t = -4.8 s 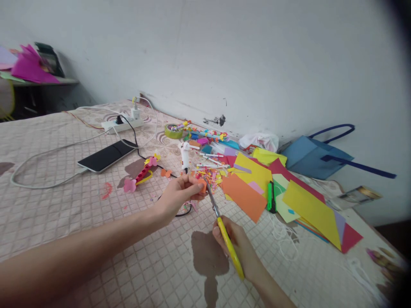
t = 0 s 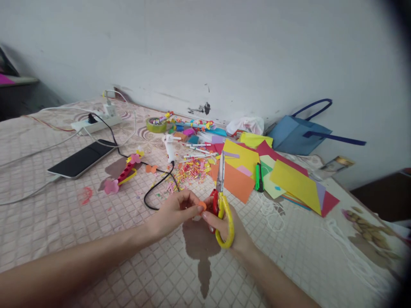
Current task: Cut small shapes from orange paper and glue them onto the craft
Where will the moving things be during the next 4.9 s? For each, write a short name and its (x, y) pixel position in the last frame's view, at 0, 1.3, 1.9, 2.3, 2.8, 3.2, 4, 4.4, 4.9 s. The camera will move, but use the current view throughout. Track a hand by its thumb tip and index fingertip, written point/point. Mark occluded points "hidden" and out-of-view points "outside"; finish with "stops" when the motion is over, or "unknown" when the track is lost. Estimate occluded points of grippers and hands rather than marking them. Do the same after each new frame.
yellow and red handled scissors: (220, 198) (222, 195) (211, 206) (207, 210) stops
small orange paper cutout: (202, 206) (199, 215) (188, 181) (184, 176) stops
left hand: (205, 209)/(200, 211) (205, 209)/(198, 214) (190, 178)/(187, 183) (186, 174)/(184, 178) stops
right hand: (201, 212)/(202, 209) (204, 206)/(208, 205) (202, 211)/(203, 219) (195, 217)/(205, 224) stops

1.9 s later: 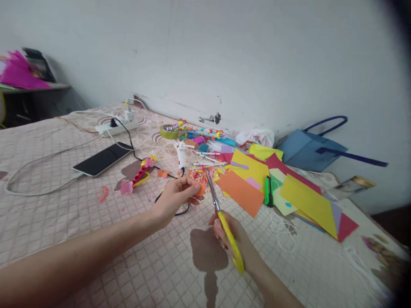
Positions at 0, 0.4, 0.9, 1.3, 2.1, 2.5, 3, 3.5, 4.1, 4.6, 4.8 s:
small orange paper cutout: (201, 189) (198, 184) (197, 185) (197, 184) (197, 184) (197, 185) (197, 183) (196, 182) (197, 181) (199, 184) (199, 183)
left hand: (203, 186)/(200, 190) (200, 182)/(197, 185) (200, 181)/(197, 185) (199, 181)/(197, 186) (200, 181)/(197, 186) (199, 180)/(197, 185) (200, 181)/(197, 186) (199, 180)/(196, 184) (198, 179)/(195, 183) (201, 181)/(196, 186) (201, 183)/(198, 185)
right hand: (212, 220)/(212, 229) (206, 226)/(215, 234) (208, 225)/(216, 233) (209, 224)/(215, 233) (208, 224)/(216, 233) (207, 225)/(216, 233) (208, 224)/(216, 232) (207, 225)/(215, 233) (210, 223)/(215, 235) (213, 222)/(215, 233) (214, 220)/(216, 233)

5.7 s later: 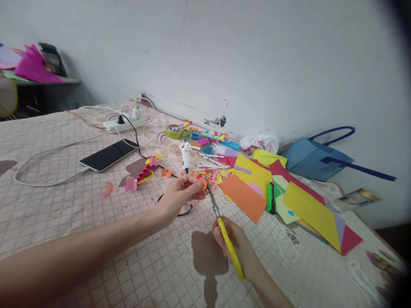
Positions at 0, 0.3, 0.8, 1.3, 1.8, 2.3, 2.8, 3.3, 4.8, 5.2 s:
yellow and red handled scissors: (221, 223) (221, 223) (220, 223) (223, 221) (223, 223) (224, 223) (224, 222) (235, 213) (224, 222) (224, 223)
small orange paper cutout: (203, 185) (203, 184) (202, 185) (205, 188) (203, 187) (203, 188) (203, 186) (210, 211) (205, 184) (205, 185)
left hand: (205, 184)/(201, 187) (205, 184)/(200, 187) (205, 183)/(201, 187) (207, 187)/(203, 192) (208, 184)/(202, 189) (208, 185)/(201, 188) (207, 184)/(201, 188) (214, 210)/(211, 212) (207, 184)/(201, 186) (207, 184)/(201, 186)
right hand: (211, 227)/(217, 237) (210, 227)/(217, 237) (210, 227)/(217, 238) (214, 224)/(219, 236) (212, 227)/(218, 238) (213, 228)/(221, 238) (213, 227)/(221, 238) (218, 223)/(221, 222) (214, 228)/(219, 235) (214, 226)/(221, 236)

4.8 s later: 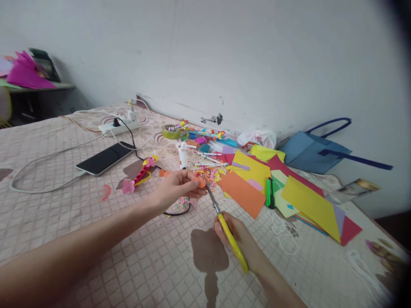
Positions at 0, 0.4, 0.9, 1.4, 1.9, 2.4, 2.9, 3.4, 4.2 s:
small orange paper cutout: (201, 182) (201, 183) (200, 181) (199, 180) (197, 180) (195, 181) (193, 183) (197, 180) (200, 179)
left hand: (203, 182)/(198, 184) (203, 182)/(197, 185) (202, 179)/(198, 182) (202, 180)/(197, 183) (199, 177)/(195, 181) (198, 175)/(194, 181) (198, 175)/(193, 179) (198, 176)/(193, 180) (201, 179)/(195, 182)

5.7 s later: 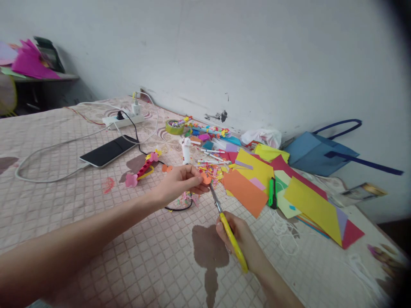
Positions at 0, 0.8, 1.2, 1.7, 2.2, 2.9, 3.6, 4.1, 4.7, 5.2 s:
yellow and red handled scissors: (223, 219) (224, 218) (224, 218) (224, 218) (224, 218) (224, 219) (224, 219) (224, 219) (227, 213) (238, 205)
small orange paper cutout: (206, 179) (205, 179) (203, 179) (202, 181) (202, 180) (201, 179) (200, 179) (199, 178) (202, 189) (213, 208)
left hand: (207, 179)/(201, 181) (204, 176)/(200, 179) (204, 175)/(199, 178) (205, 175)/(199, 179) (205, 176)/(200, 180) (204, 174)/(199, 178) (204, 174)/(199, 177) (203, 172)/(199, 176) (208, 186)/(203, 190) (215, 205)/(209, 207)

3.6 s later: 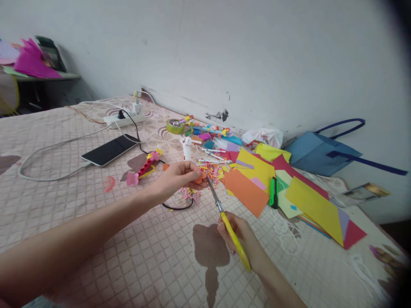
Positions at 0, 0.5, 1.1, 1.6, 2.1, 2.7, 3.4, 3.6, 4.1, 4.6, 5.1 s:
yellow and red handled scissors: (225, 218) (225, 218) (228, 212) (239, 205) (235, 208) (231, 212) (240, 206) (241, 204) (241, 197) (240, 196) (246, 196)
small orange paper cutout: (201, 178) (199, 177) (203, 188) (214, 207) (219, 214) (218, 217) (215, 212) (216, 210) (214, 204) (206, 199) (210, 202)
left hand: (205, 174)/(200, 177) (204, 172)/(200, 175) (209, 185)/(204, 190) (216, 205)/(210, 206) (219, 213)/(213, 214) (222, 215)/(212, 217) (214, 208)/(213, 204) (213, 206)/(214, 208) (215, 195)/(212, 204) (208, 199)/(207, 187) (213, 201)/(210, 193)
right hand: (213, 223)/(221, 232) (212, 221)/(222, 232) (228, 213)/(217, 226) (220, 215)/(220, 209) (216, 219)/(220, 212) (211, 222)/(218, 214) (221, 214)/(220, 212) (222, 212)/(220, 210) (239, 202)/(244, 196) (244, 199)/(246, 195) (222, 205)/(222, 205)

